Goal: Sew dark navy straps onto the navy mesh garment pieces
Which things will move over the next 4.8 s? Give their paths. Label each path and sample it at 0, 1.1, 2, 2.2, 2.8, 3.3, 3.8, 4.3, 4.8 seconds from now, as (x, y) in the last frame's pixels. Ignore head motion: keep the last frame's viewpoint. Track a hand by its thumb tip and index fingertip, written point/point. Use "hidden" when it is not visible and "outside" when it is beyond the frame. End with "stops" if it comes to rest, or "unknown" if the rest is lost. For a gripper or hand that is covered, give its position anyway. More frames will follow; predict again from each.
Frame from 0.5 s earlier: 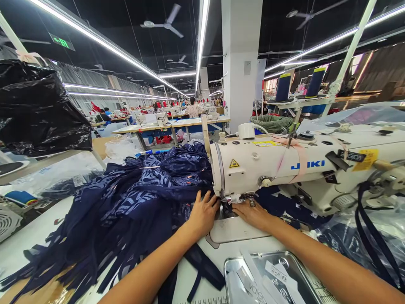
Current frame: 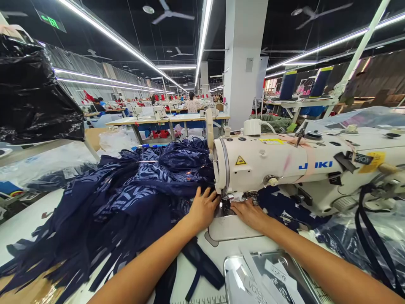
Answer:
bundle of navy mesh garment pieces: (136, 198) (136, 198) (138, 192) (137, 192) (132, 211) (132, 204) (127, 204) stops
navy mesh garment with straps: (214, 196) (190, 214) hidden hidden hidden hidden hidden hidden hidden
left hand: (214, 206)/(221, 200) (174, 230)/(176, 233) (175, 242)/(188, 235) (180, 239)/(172, 245) (192, 265)/(194, 280) (148, 289)/(173, 267) (155, 277)/(175, 245) (165, 266)/(169, 259) (160, 268)/(176, 248)
right hand: (232, 206)/(229, 209) (219, 233)/(217, 240) (188, 183)/(189, 182) (188, 184)/(191, 181) (192, 178)/(195, 174) (194, 185)/(195, 181) (213, 247)/(207, 225) (267, 212)/(259, 213) (265, 216)/(259, 221)

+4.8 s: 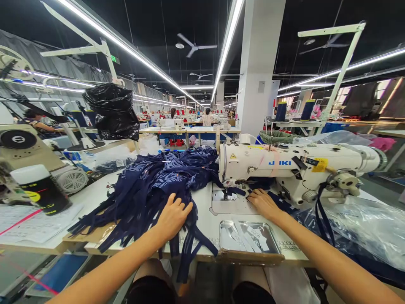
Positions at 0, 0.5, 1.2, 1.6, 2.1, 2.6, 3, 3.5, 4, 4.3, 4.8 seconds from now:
navy mesh garment with straps: (190, 230) (200, 232) (232, 206) (228, 190) (226, 198) stops
left hand: (183, 211)/(191, 205) (197, 217)/(200, 221) (233, 207)/(227, 212) (226, 200)/(226, 205) (220, 210)/(229, 207) (221, 212)/(228, 211) (220, 212)/(226, 212) (218, 213)/(226, 212) (219, 213)/(226, 212) (218, 212)/(227, 212) (220, 211)/(228, 209)
right hand: (253, 200)/(249, 205) (248, 198)/(245, 202) (239, 204)/(237, 204) (238, 203)/(237, 205) (238, 202)/(237, 202) (231, 198)/(230, 201) (230, 199)/(229, 201) (230, 197)/(229, 201) (231, 197)/(229, 200) (230, 198)/(228, 201) (230, 201)/(226, 203)

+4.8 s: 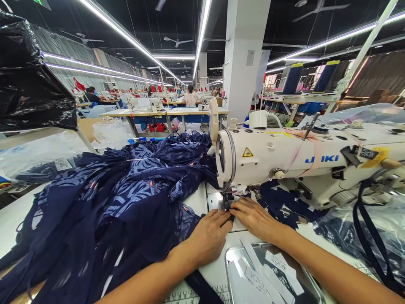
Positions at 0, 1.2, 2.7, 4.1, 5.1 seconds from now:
navy mesh garment with straps: (229, 211) (230, 206) (225, 200) (216, 190) (215, 188)
left hand: (223, 234)/(233, 226) (231, 216)/(234, 212) (218, 215)/(229, 210) (216, 203)/(215, 204) (215, 199)/(223, 192)
right hand: (235, 214)/(228, 216) (242, 206)/(228, 201) (235, 210)/(228, 210) (232, 192)/(228, 196) (233, 199)/(229, 199)

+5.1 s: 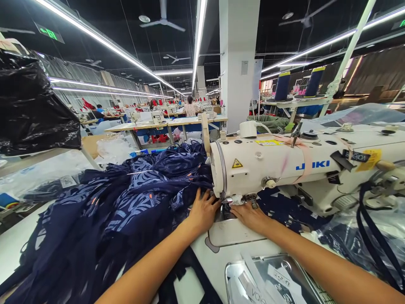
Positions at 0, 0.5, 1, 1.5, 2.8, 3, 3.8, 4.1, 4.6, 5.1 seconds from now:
navy mesh garment with straps: (214, 198) (212, 200) (210, 206) stops
navy mesh garment with straps: hidden hidden outside (230, 246) (221, 266) (224, 227) (228, 223) (229, 222) stops
left hand: (215, 210)/(223, 202) (217, 207)/(223, 201) (199, 292)/outside (223, 242)/(222, 250) (218, 268)/(211, 272) (220, 237)/(223, 243) (222, 252)/(235, 239) (224, 251)/(234, 240) (221, 248)/(231, 244) (227, 239)/(234, 234)
right hand: (233, 209)/(229, 209) (232, 208)/(231, 208) (240, 220)/(233, 216) (265, 208)/(265, 210) (251, 223)/(249, 229) (252, 225)/(250, 229) (243, 216)/(241, 217) (234, 219)/(234, 224) (233, 220)/(232, 224) (236, 222)/(231, 222)

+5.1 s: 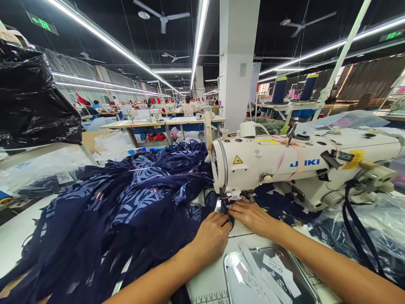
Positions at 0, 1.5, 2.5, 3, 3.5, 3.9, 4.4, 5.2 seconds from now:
navy mesh garment with straps: (228, 215) (220, 207) (221, 204) (217, 203) (212, 199) (209, 196) (211, 193) (199, 207)
left hand: (226, 232)/(232, 227) (211, 218)/(223, 215) (215, 219)/(225, 216) (212, 213)/(225, 211) (214, 212)/(215, 208) (213, 208)/(220, 200) (214, 205)/(221, 198) (187, 233)/(193, 214)
right hand: (234, 217)/(229, 217) (232, 216)/(226, 216) (233, 216)/(227, 217) (233, 213)/(225, 209) unknown

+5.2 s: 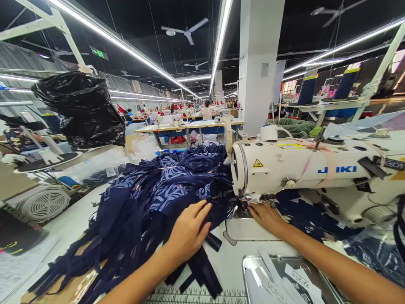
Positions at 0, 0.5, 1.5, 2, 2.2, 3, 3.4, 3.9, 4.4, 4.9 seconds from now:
bundle of navy mesh garment pieces: (161, 198) (161, 198) (149, 218) (152, 203) (156, 199) stops
navy mesh garment with straps: hidden hidden hidden hidden (203, 238) (247, 225) (249, 224) (250, 218) (246, 217) (246, 216)
left hand: (208, 227)/(213, 211) (190, 255)/(194, 251) (218, 303)/(212, 303) (205, 248)/(199, 255) (198, 247)/(197, 253) (246, 230)/(250, 228) (250, 226)/(253, 231) (245, 237)/(255, 235) (244, 242)/(250, 235) (240, 240)/(249, 235)
right hand: (250, 208)/(247, 209) (252, 213)/(247, 212) (200, 179)/(202, 180) (205, 185)/(205, 183) (208, 213)/(211, 200) (275, 201)/(270, 202) (266, 209)/(266, 210) (264, 217)/(262, 219) (251, 214)/(251, 220) (252, 217)/(249, 221)

